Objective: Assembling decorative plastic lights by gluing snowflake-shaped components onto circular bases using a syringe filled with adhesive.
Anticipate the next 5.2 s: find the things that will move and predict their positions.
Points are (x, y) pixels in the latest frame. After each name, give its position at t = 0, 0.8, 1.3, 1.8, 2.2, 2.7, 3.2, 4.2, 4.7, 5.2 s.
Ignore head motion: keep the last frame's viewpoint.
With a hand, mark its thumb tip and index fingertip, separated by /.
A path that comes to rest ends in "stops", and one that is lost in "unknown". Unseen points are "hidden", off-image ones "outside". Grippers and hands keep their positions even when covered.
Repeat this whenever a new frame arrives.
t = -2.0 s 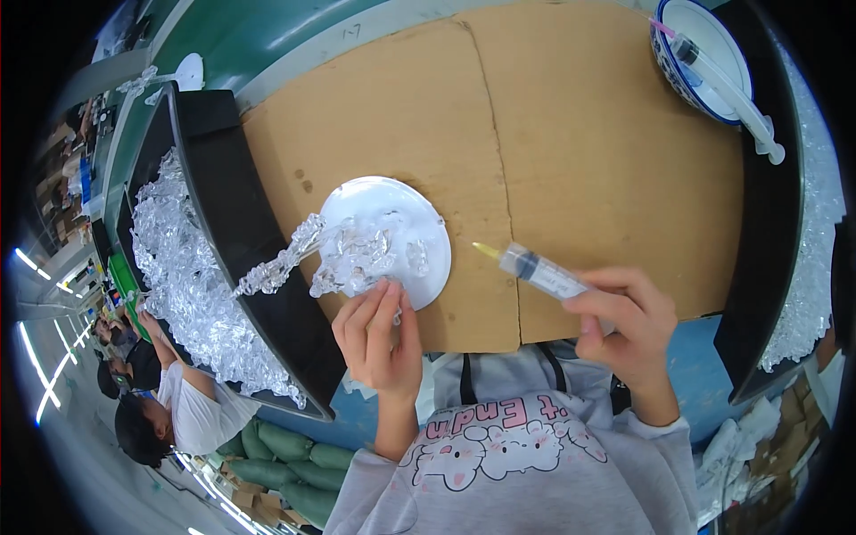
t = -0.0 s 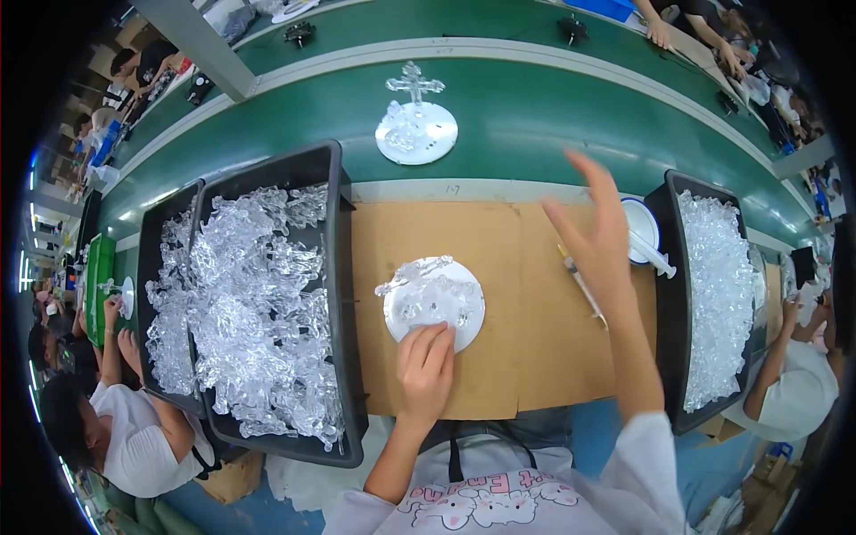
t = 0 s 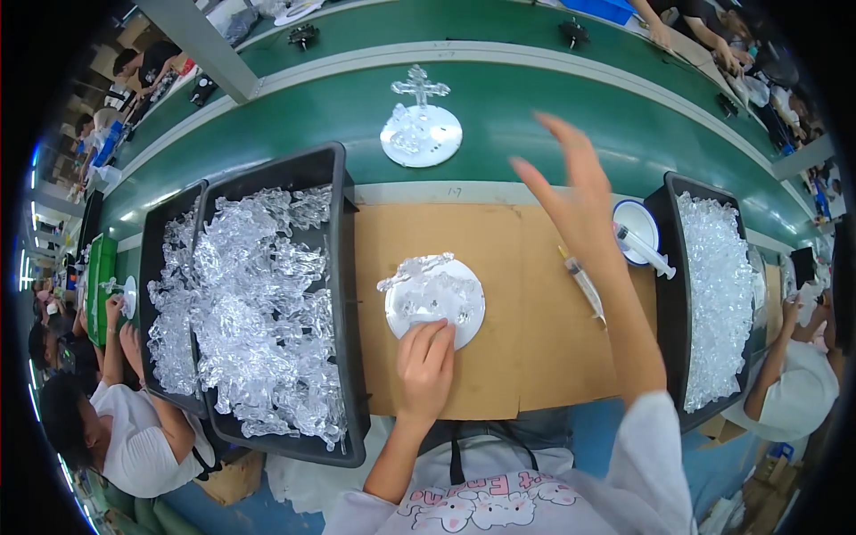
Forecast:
white round base with clear cross: (435, 302) (423, 233) stops
white round base with clear cross: (421, 134) (517, 343) (490, 360) (489, 357) (488, 354) (486, 349) (489, 345) (508, 340) (497, 341) (470, 335)
large clear plastic figurine: hidden hidden hidden (388, 385) (564, 421) (578, 314) (571, 314) (541, 318) (482, 317) (458, 312)
left hand: (447, 339)/(449, 328) (439, 282)/(438, 263) (462, 385)/(461, 369) (408, 433)/(415, 389) (537, 451)/(547, 420) (472, 361)/(467, 342) (500, 343)/(495, 317) (507, 331)/(491, 291) (489, 316)/(488, 291) (450, 306)/(448, 287)
right hand: (525, 172)/(547, 126) (581, 301)/(585, 289) (304, 278)/(298, 257) (392, 400)/(341, 383) (559, 448)/(577, 385) (576, 314)/(575, 298) (566, 317)/(574, 304) (535, 332)/(550, 309) (706, 310)/(711, 295) (706, 317)/(716, 304)

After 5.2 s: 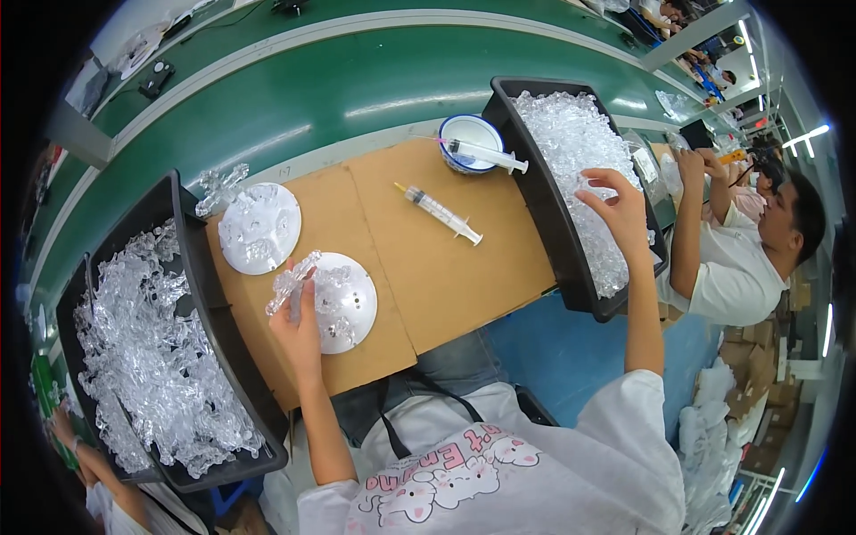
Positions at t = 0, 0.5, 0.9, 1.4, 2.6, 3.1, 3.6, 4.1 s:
small clear plastic piece: (584, 186) (415, 293) (379, 295) (382, 303) (389, 337) (364, 292) (355, 292) (356, 298)
left hand: (307, 284)/(302, 268) (314, 284)/(306, 266) (315, 288)/(307, 270) (319, 286)/(309, 270) (335, 290)/(319, 275) (338, 291)/(321, 276) (337, 293)/(317, 274) (325, 350)/(291, 334)
right hand: (578, 197)/(584, 181) (422, 300)/(411, 286) (389, 308)/(376, 280) (390, 313)/(374, 295) (407, 333)/(403, 314) (374, 299)/(375, 283) (368, 300)/(369, 278) (461, 244)/(457, 219)

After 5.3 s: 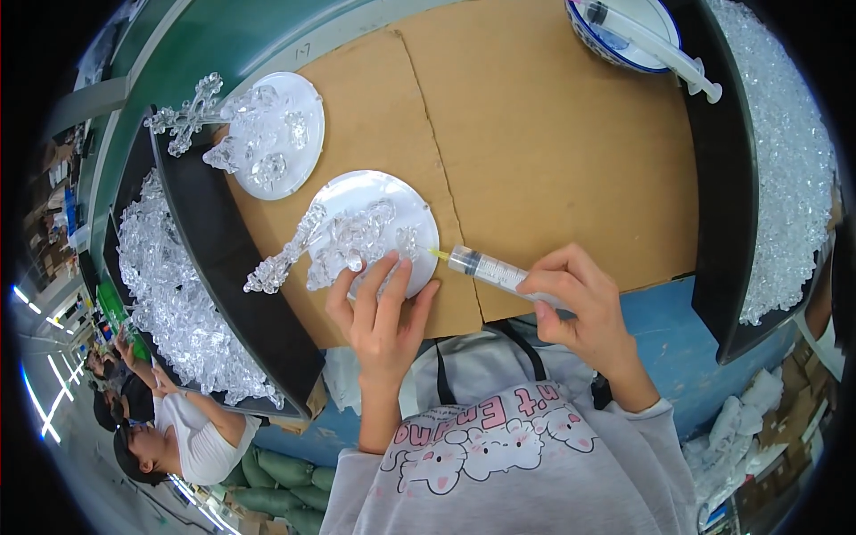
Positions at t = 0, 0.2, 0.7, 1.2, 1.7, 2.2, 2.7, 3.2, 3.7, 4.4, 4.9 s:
syringe with yellow needle: (500, 274) (503, 282) (498, 278) (500, 280) (519, 271) (479, 242) (476, 236) (482, 237) (484, 236) (563, 211) (567, 183)
left hand: (422, 284)/(406, 262) (420, 283)/(406, 267) (422, 280)/(403, 255) (421, 282)/(398, 256) (415, 298)/(381, 276) (359, 250)/(350, 222) (346, 246)/(346, 220) (359, 248)/(356, 223) (361, 248)/(357, 222) (307, 314)/(256, 316) (338, 238)/(311, 218)
right hand: (538, 306)/(525, 287) (540, 315)/(529, 297) (537, 312)/(527, 293) (537, 313)/(525, 294) (552, 308)/(543, 287) (522, 272)/(503, 251) (516, 269)/(511, 254) (516, 270)/(519, 256) (518, 270)/(518, 256) (587, 253)/(597, 239) (590, 222)/(613, 182)

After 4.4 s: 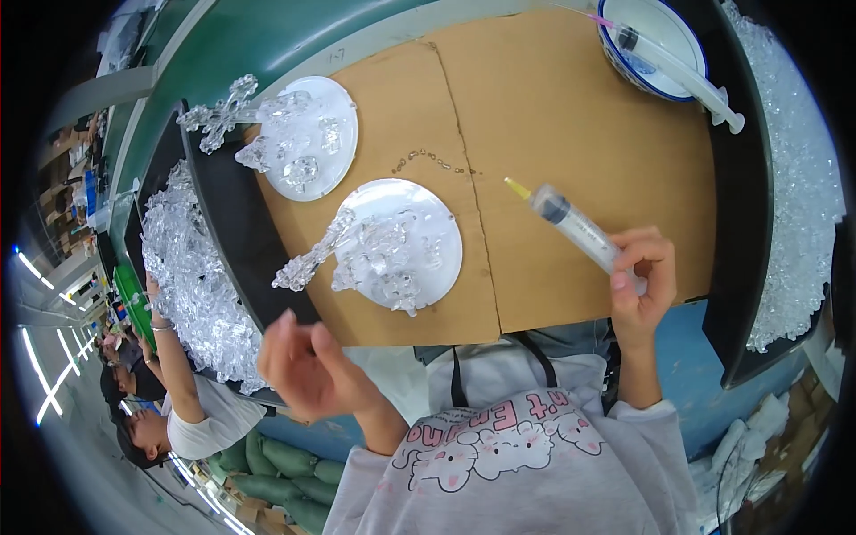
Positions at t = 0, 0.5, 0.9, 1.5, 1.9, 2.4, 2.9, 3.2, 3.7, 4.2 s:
syringe with yellow needle: (582, 233) (587, 206) stops
white round base with clear cross: (396, 245) (394, 246) (384, 262) (388, 306) (388, 308) (407, 261) (406, 256) stops
large clear plastic figurine: (388, 231) (395, 230) (371, 247) (389, 274) (393, 278) (424, 246) (428, 244) (445, 240) (437, 247) (445, 243)
small clear plastic piece: (431, 253) (430, 255) (415, 274) (428, 310) (428, 314) (443, 277) hidden hidden hidden hidden
left hand: (333, 315)/(284, 314) (366, 243)/(341, 223) (331, 258)/(318, 242) (355, 277)/(336, 261) (355, 282)/(336, 268) (383, 248)/(368, 239) (389, 244)/(377, 233) (395, 243)/(381, 233) stops
right hand: (602, 273)/(612, 259) (607, 242)/(631, 205) (633, 258)/(658, 233) (615, 264)/(631, 241) (614, 278)/(620, 266) (486, 294)/(482, 269) (467, 267)/(471, 252) (474, 261)/(479, 248) (458, 254)/(448, 221) (454, 252)/(442, 223)

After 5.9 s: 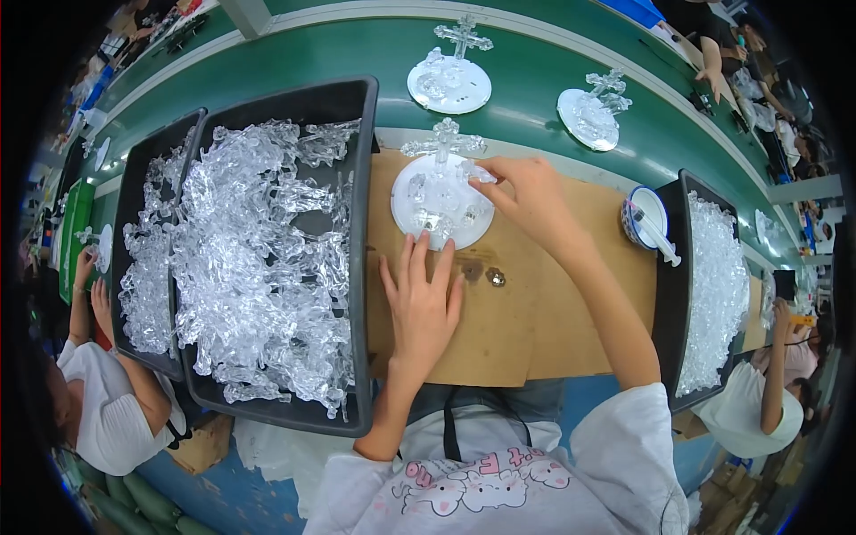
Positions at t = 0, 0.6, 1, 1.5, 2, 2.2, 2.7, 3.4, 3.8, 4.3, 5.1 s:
white round base with clear cross: (443, 199) (443, 198) (443, 194) (425, 193) (428, 194) (426, 191) (518, 106) stops
white round base with clear cross: (449, 84) (449, 84) (449, 84) (449, 84) (449, 84) (449, 84) (449, 84) (660, 125) (432, 258) (437, 259) (464, 270)
large clear plastic figurine: (473, 175) (480, 175) (480, 173) (480, 174) (479, 174) (479, 171) (507, 84) hidden hidden hidden hidden
large clear plastic figurine: hidden hidden hidden hidden hidden hidden hidden hidden (310, 146) (349, 145) (535, 249)
left hand: (455, 279)/(448, 243) (465, 276)/(453, 243) (462, 274)/(452, 245) (463, 276)/(456, 244) (462, 274)/(456, 244) (460, 274)/(455, 241) (443, 275)/(445, 240) (452, 284)/(453, 250) (470, 306)/(432, 260) (460, 307)/(439, 267) (464, 312)/(463, 279)
right hand: (472, 181)/(477, 162) (480, 183)/(487, 168) (478, 183)/(486, 169) (480, 184)/(485, 168) (481, 186)/(486, 169) (484, 180)/(489, 164) (565, 73)/(561, 54) (716, 115)/(714, 106) (455, 185)/(444, 160) (347, 159)/(345, 134) (537, 237)/(540, 226)

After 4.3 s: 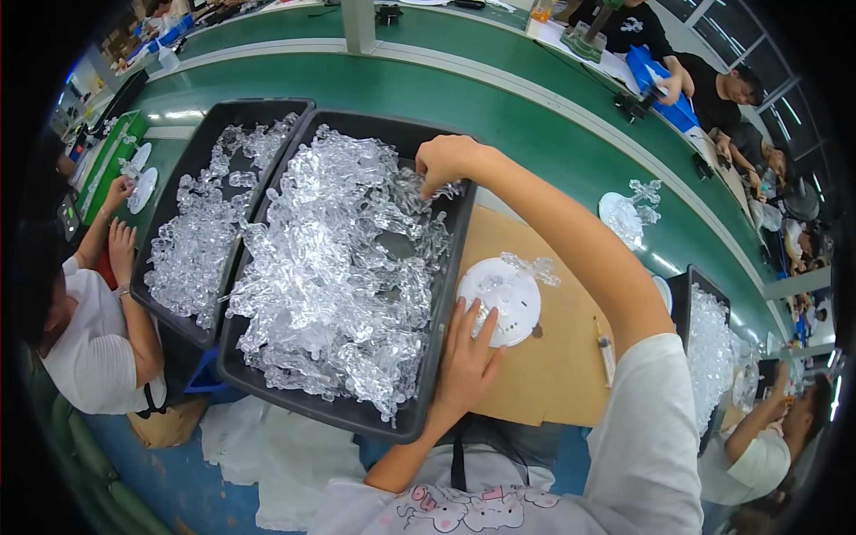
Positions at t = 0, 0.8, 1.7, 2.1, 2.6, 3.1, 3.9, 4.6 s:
white round base with clear cross: (499, 302) (511, 318) (512, 319) (512, 318) (512, 318) (508, 312) (511, 312) (516, 312)
large clear plastic figurine: (439, 187) (573, 310) (557, 311) (553, 312) (552, 314) (545, 310) (560, 301) (568, 307)
left hand: (501, 348)/(494, 311) (499, 355)/(508, 326) (502, 355)/(511, 326) unknown
right hand: (431, 199)/(430, 176) (574, 302)/(575, 294) (555, 305)/(560, 300) (549, 309)/(559, 300) (547, 310)/(555, 301) (538, 305)/(548, 297) (557, 294)/(554, 296) (556, 304)/(555, 303)

